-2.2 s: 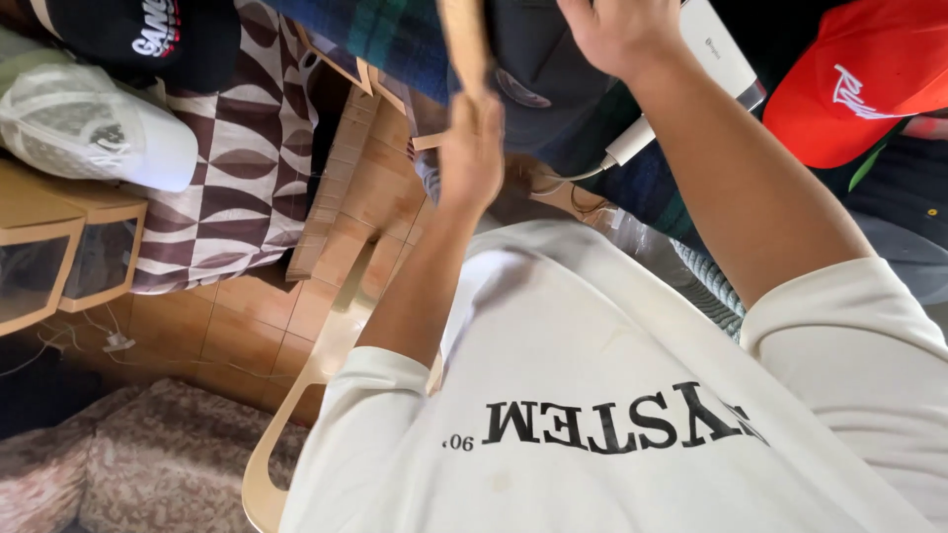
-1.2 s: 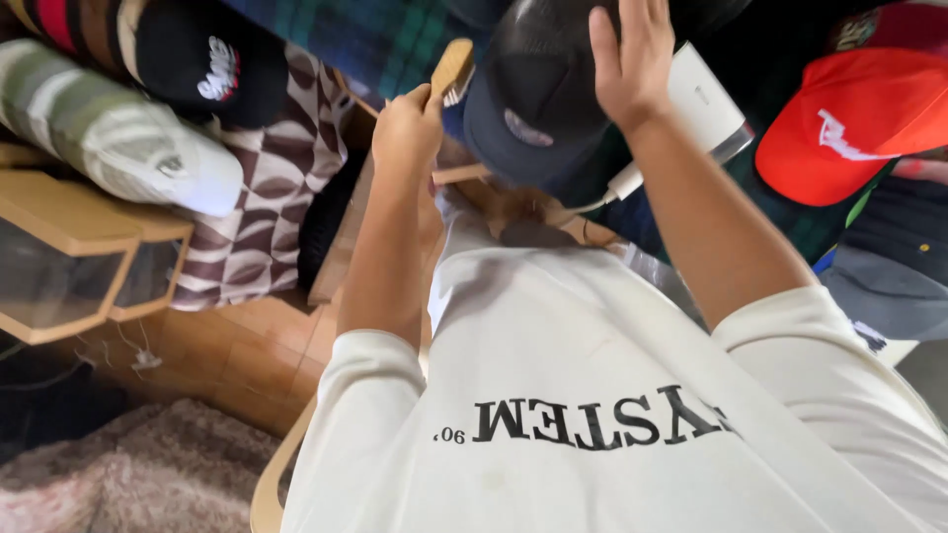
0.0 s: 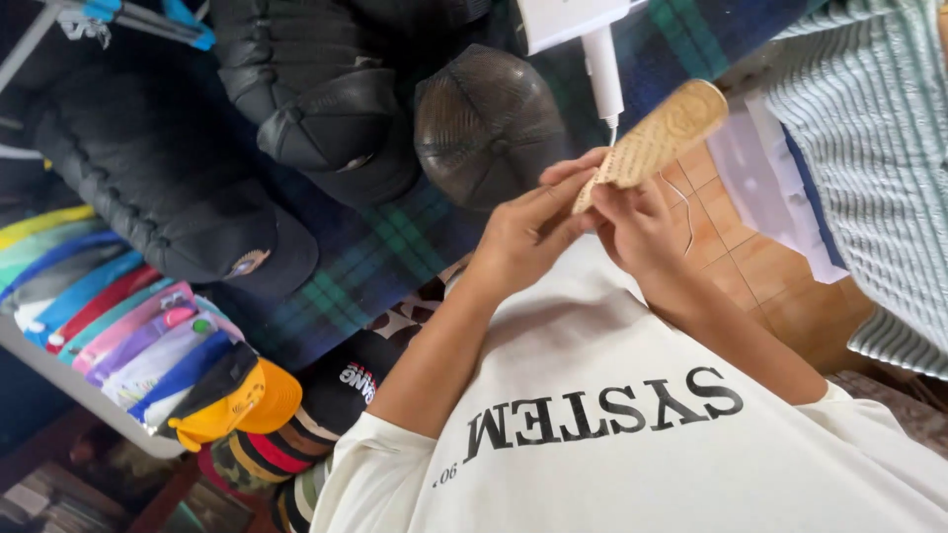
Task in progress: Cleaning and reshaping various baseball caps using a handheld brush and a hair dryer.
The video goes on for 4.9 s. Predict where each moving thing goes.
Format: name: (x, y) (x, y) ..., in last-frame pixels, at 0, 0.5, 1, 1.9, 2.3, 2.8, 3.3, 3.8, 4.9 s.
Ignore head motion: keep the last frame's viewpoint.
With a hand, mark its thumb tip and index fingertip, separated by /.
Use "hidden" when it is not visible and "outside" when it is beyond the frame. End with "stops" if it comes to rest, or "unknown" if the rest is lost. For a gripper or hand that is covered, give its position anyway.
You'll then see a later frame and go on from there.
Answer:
wooden bristle brush: (640, 154) (709, 45) (717, 75) stops
white hair dryer: (581, 21) (581, 21) (592, 10) (672, 115) (680, 110) (631, 76) (540, 53) (443, 110) (685, 90)
black mesh trucker cap: (489, 130) (506, 138) (509, 136) (496, 144) (495, 140) (494, 139) (500, 139) (505, 140) (506, 160)
left hand: (591, 220)/(593, 171) (512, 135)/(477, 102) (501, 130)/(457, 106) (483, 208)/(427, 181) (497, 226)/(437, 198) stops
right hand: (599, 191)/(575, 169) (697, 72)/(708, 50) (590, 96)/(611, 83) (646, 171)/(654, 165) (662, 158)/(666, 148) (660, 118)/(668, 104) (606, 73)/(593, 9) (518, 100)/(492, 34) (659, 57)/(656, 69)

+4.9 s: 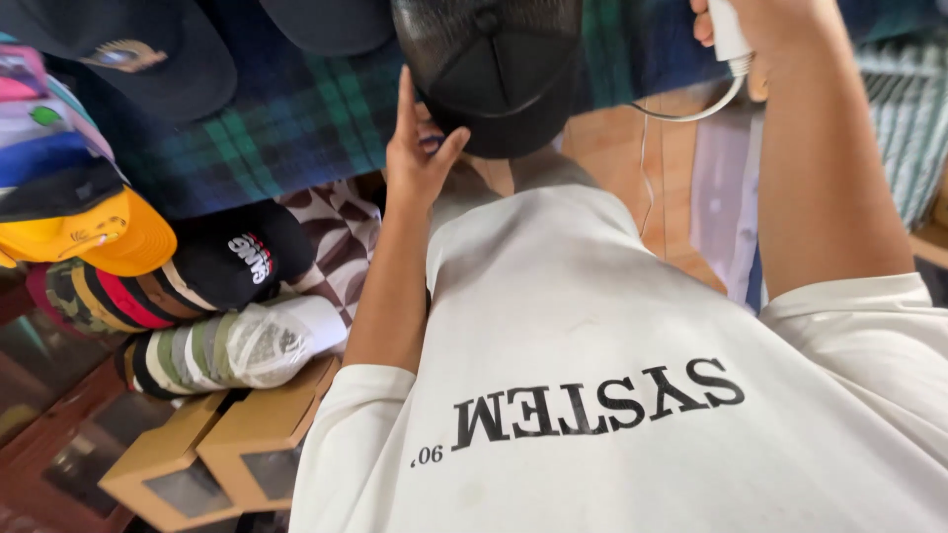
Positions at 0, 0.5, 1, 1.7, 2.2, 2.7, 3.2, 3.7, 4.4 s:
white hair dryer: (729, 30) (706, 89) (686, 142) (672, 85) (686, 61) (681, 66) (633, 124) (584, 194) (461, 202)
black mesh trucker cap: (492, 52) (496, 100) (489, 92) (479, 64) (500, 81) (500, 97) (472, 92) (461, 115) (465, 99)
left hand: (464, 129)/(400, 69) (465, 114)/(405, 53) (457, 120)/(403, 55) (476, 112)/(440, 65) (484, 116)/(444, 99) (497, 129)/(459, 112) (460, 122)/(454, 118) (444, 124)/(446, 116) (399, 108)/(422, 103)

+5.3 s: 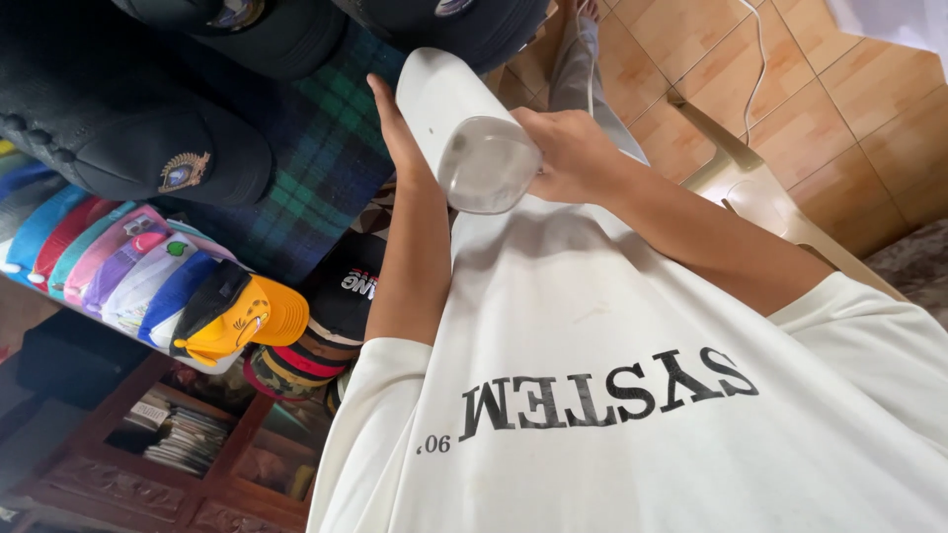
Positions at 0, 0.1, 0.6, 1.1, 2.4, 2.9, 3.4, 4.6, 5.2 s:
white hair dryer: (465, 130) (459, 124) (613, 29) outside outside (221, 10) (210, 33) (175, 28) (277, 97)
black mesh trucker cap: (452, 24) (452, 24) (452, 24) (452, 24) outside hidden hidden outside outside
left hand: (372, 77)/(420, 60) (372, 79)/(421, 66) (363, 78)/(409, 47) (387, 53)/(412, 44) outside outside outside (229, 60)/(241, 59) (338, 134)/(336, 111)
right hand: (521, 170)/(504, 127) (517, 170)/(514, 140) (612, 115)/(626, 108) outside outside unknown

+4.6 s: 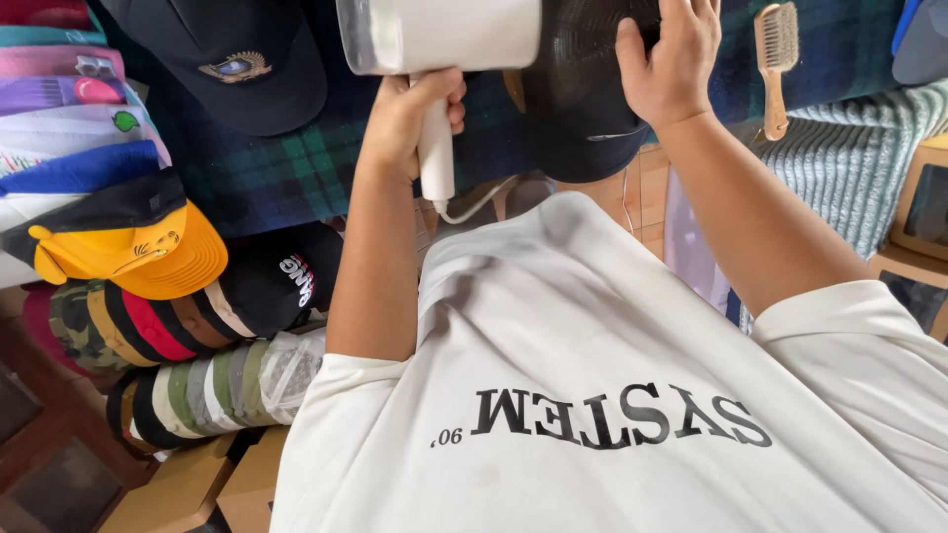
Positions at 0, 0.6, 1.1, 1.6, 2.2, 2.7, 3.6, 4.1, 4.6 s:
white hair dryer: (441, 36) (452, 125) (480, 196) (595, 154) (731, 71) (841, 59) outside outside outside
black mesh trucker cap: (581, 74) (612, 93) (644, 111) (820, 97) outside outside outside outside (872, 43)
left hand: (457, 82)/(454, 83) (473, 177)/(474, 158) (493, 235)/(486, 198) (603, 192)/(543, 160) (687, 111)/(678, 83) (757, 142)/(719, 67) (670, 77)/(590, 36) (674, 86)/(577, 34) (608, 140)/(517, 55)

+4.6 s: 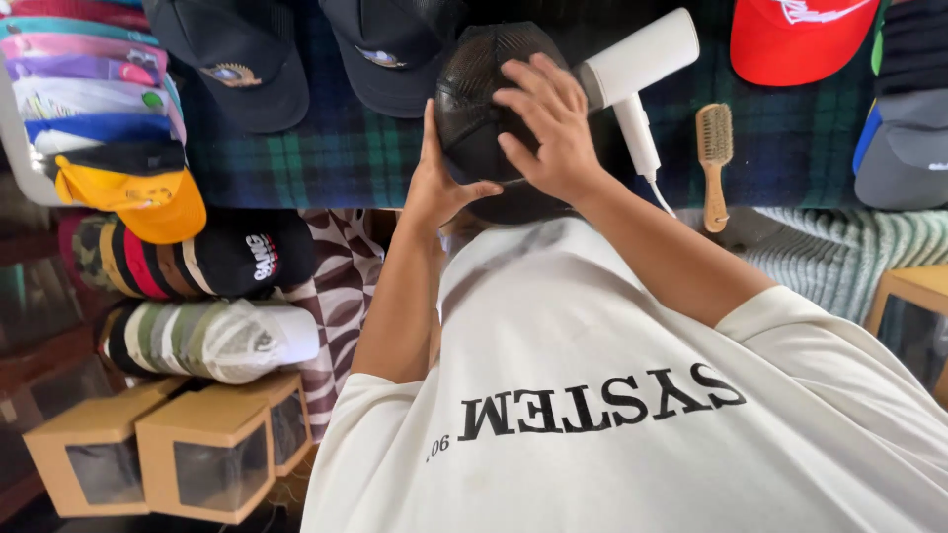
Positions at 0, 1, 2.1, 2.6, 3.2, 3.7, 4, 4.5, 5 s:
black mesh trucker cap: (507, 118) (472, 95) (456, 58) (454, 42) (461, 87) (462, 102) (469, 114) (468, 126) (484, 122)
left hand: (499, 190)/(422, 103) (427, 119)/(435, 89) (424, 103)/(440, 72) (426, 101)/(442, 70) (489, 105)/(435, 66) (469, 103)/(437, 70) (453, 98)/(436, 71) (466, 117)/(469, 100) (478, 119)/(465, 49)
right hand: (504, 128)/(503, 90) (585, 140)/(559, 133) (574, 97)/(569, 67) (569, 95)/(562, 63) (517, 99)/(556, 53) (534, 97)/(562, 56) (548, 93)/(563, 57) (513, 104)/(508, 90) (515, 113)/(520, 39)

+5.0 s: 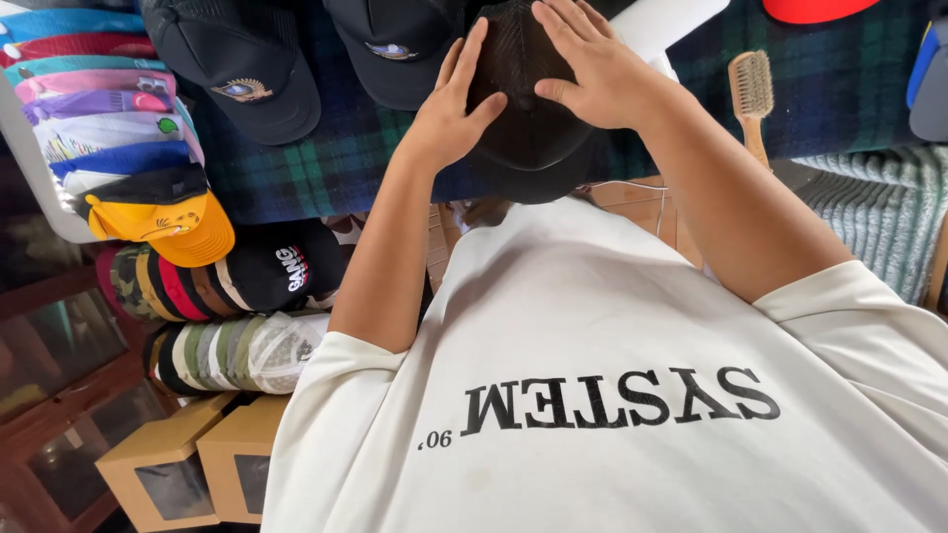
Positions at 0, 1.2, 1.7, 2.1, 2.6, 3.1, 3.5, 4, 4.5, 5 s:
left hand: (501, 97)/(481, 23) (455, 53)/(476, 32) (450, 58)/(474, 29) (454, 56)/(476, 29) (453, 55)/(475, 28) (453, 56)/(476, 28) (450, 81)/(469, 60) (473, 153)/(487, 145) (472, 158)/(496, 151) (472, 160)/(486, 163)
right hand: (539, 85)/(538, 5) (585, 31)/(568, 5) (606, 20)/(578, 8) (609, 19)/(576, 8) (608, 20)/(575, 5) (608, 22)/(576, 7) (618, 54)/(614, 53) (601, 141)/(582, 145) (599, 146)/(583, 149) (602, 138)/(589, 134)

